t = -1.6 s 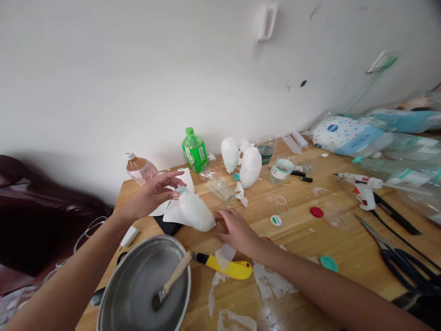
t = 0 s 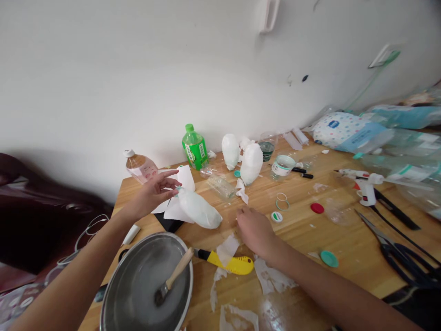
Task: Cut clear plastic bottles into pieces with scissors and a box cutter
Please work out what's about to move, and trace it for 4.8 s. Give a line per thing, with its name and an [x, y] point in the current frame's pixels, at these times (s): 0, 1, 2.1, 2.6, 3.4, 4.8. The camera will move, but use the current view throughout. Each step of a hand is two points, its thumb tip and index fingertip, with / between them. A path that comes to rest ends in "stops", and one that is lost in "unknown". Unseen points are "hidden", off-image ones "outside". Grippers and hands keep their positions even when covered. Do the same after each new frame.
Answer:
pale green paper-covered balloon: [199, 210] [202, 210] [211, 170] [239, 171] [341, 143] [341, 152]
left hand: [179, 190]/[179, 172] [182, 191]/[180, 175] [182, 188]/[186, 183] [206, 193]/[210, 187] [273, 175]/[273, 163] [292, 179]/[287, 176]
right hand: [240, 222]/[234, 221] [227, 222]/[219, 208] [262, 126]/[244, 149] [268, 174]/[271, 136] [383, 155]/[365, 121] [317, 160]/[337, 143]

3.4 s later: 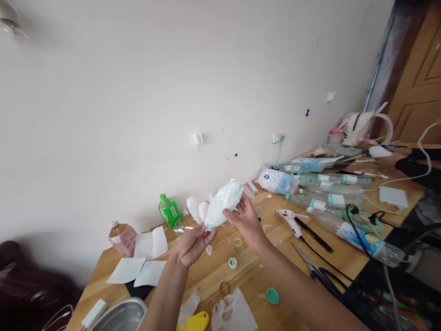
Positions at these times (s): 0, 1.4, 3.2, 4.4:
pale green paper-covered balloon: [223, 203] [254, 204] [254, 215] [253, 219]
left hand: [207, 225]/[209, 217] [237, 226]/[236, 224] [218, 243]/[218, 240] [213, 238]/[214, 234]
right hand: [224, 209]/[233, 191] [243, 209]/[255, 196] [264, 210]/[261, 202] [285, 200]/[271, 189]

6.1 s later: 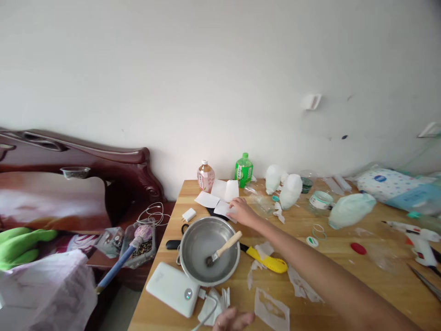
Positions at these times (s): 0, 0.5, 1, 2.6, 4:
white tissue: [224, 210] [224, 210] [236, 197] outside hidden
right hand: [227, 211]/[227, 204] [222, 209]/[222, 203] [235, 194]/[235, 192] unknown

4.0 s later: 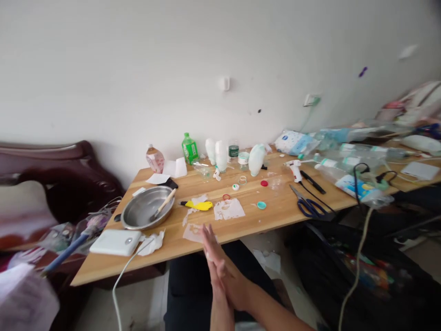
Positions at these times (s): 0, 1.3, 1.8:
left hand: [204, 264]/[205, 242] [172, 261]/[188, 248] [160, 274]/[165, 264]
right hand: [217, 281]/[200, 240] [235, 239]/[223, 232] [239, 224]/[239, 214]

